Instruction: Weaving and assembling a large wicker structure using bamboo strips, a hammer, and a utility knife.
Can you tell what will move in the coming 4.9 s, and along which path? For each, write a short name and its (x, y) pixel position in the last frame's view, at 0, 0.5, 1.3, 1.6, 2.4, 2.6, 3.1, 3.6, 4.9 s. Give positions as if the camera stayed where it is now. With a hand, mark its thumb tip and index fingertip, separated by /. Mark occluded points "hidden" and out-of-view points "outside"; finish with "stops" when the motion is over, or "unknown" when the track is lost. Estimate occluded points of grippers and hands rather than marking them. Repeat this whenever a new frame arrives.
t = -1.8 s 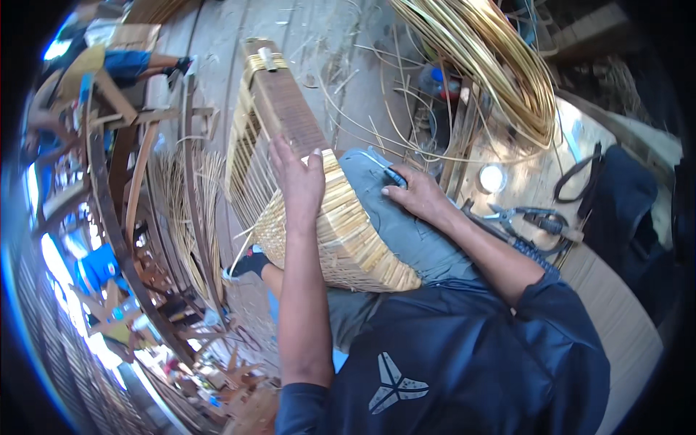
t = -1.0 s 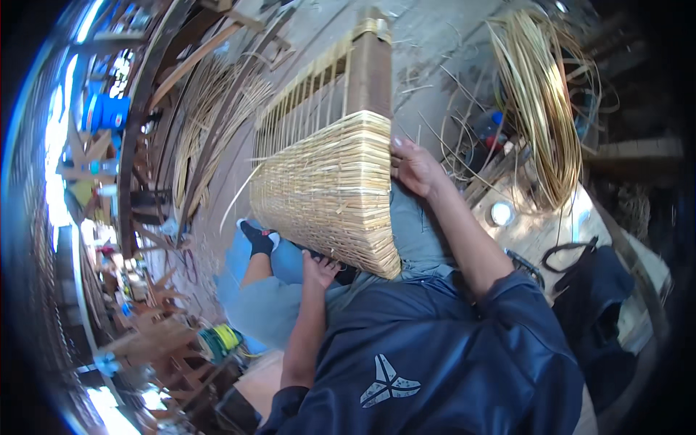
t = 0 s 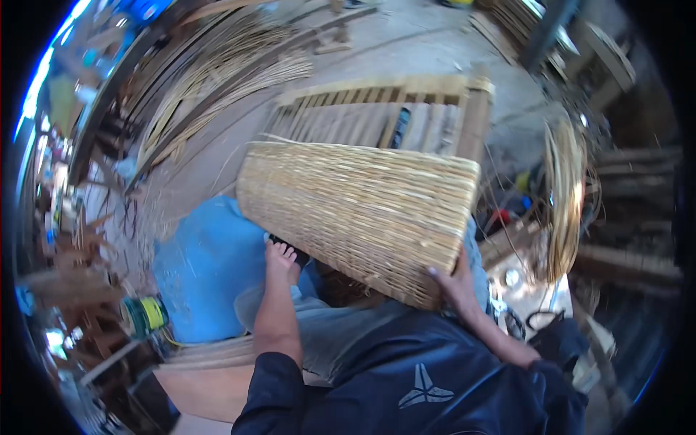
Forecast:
wooden frame with woven wicker panel: (364, 190) (370, 167) (323, 190) (313, 202) (324, 232) (311, 233) (309, 221) (309, 221) (300, 235)
long bamboo weaving strip: hidden hidden hidden hidden (227, 202) (227, 202) (227, 202) (227, 202) (212, 222)
left hand: (266, 239)/(280, 242) (272, 225)/(290, 221) (224, 268)/(233, 263) (226, 289)/(238, 278) (302, 342)/(314, 325) (304, 350)/(318, 332) (320, 356)/(331, 355) (362, 333)/(366, 331) (210, 329)/(222, 320)
right hand: (432, 267)/(448, 240) (503, 230)/(512, 210) (435, 138)/(435, 142) (376, 215)/(386, 181) (402, 224)/(425, 205) (401, 225)/(414, 211) (428, 253)/(428, 247) (508, 317)/(509, 317) (250, 206)/(252, 203)

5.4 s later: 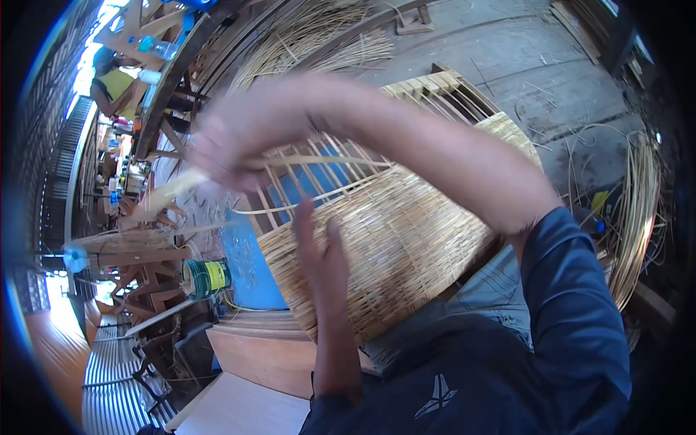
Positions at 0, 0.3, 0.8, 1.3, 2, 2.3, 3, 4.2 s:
long bamboo weaving strip: (261, 162) (461, 94) (512, 114) (562, 141) stops
long bamboo weaving strip: (277, 209) (277, 209) (326, 193) (317, 146) (249, 121) (218, 32) (365, 145) (396, 144)
left hand: (334, 221)/(306, 202) (436, 152)/(413, 122) (374, 202)/(359, 190) (315, 144)/(318, 144) (142, 78)/(144, 77) (97, 161)/(95, 159) (428, 151)/(426, 157) (303, 175)/(295, 169)
right hand: (215, 195)/(242, 187) (301, 24)/(311, 35) (384, 171)/(379, 167) (369, 170)/(369, 168) (336, 168)/(343, 172) outside (498, 65)/(492, 51) (329, 169)/(336, 171)

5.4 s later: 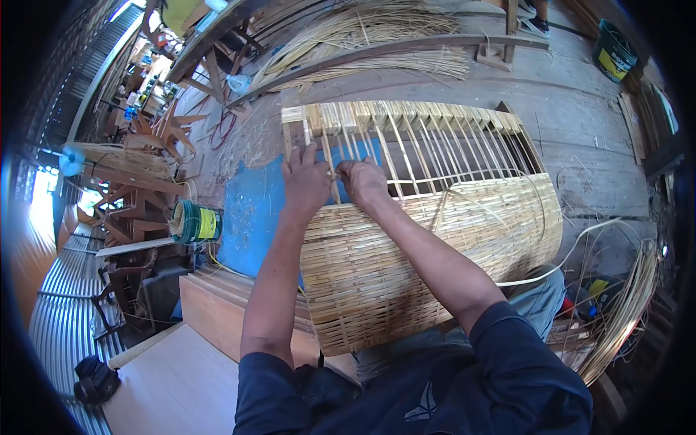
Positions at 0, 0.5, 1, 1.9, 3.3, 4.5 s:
long bamboo weaving strip: (435, 179) (316, 184) (363, 180) (349, 190) (340, 200) (323, 210)
left hand: (324, 177)/(323, 170) (107, 228)/(97, 214) (248, 192)/(243, 195) (262, 196)/(253, 212) (288, 194)/(287, 214) (271, 200)/(276, 209)
right hand: (346, 179)/(344, 177) (426, 184)/(439, 160) (448, 181)/(457, 171) (424, 209)/(430, 181) (366, 222)/(382, 192) (344, 237)/(350, 206)

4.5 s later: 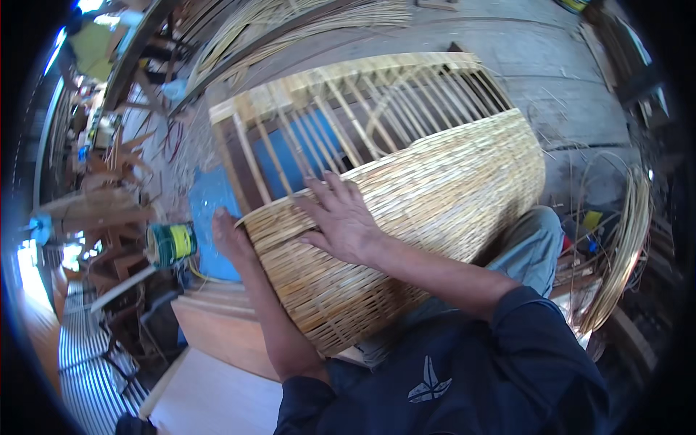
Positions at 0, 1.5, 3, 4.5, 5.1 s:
long bamboo weaving strip: hidden (555, 169) (513, 152) (438, 120) (402, 132)
left hand: (224, 207)/(232, 214) (500, 108)/(479, 57) (361, 117)/(351, 111) (291, 142)/(286, 137) (238, 152)/(230, 145)
right hand: (310, 228)/(309, 192) (471, 70)/(466, 66) (411, 137)/(410, 136) (323, 143)/(326, 147) (279, 152)/(281, 148)

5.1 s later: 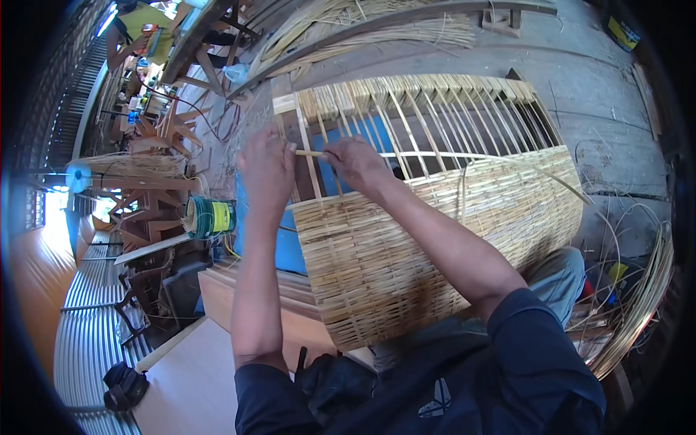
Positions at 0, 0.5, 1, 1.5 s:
long bamboo weaving strip: (446, 154) (440, 152) (402, 155) (346, 172)
left hand: (292, 148)/(285, 141) (305, 164)/(294, 153) (293, 160)/(284, 160) (164, 200)/(158, 190)
right hand: (330, 154)/(332, 151) (333, 160)/(330, 161) (434, 157)/(445, 127) (471, 167)/(474, 156)

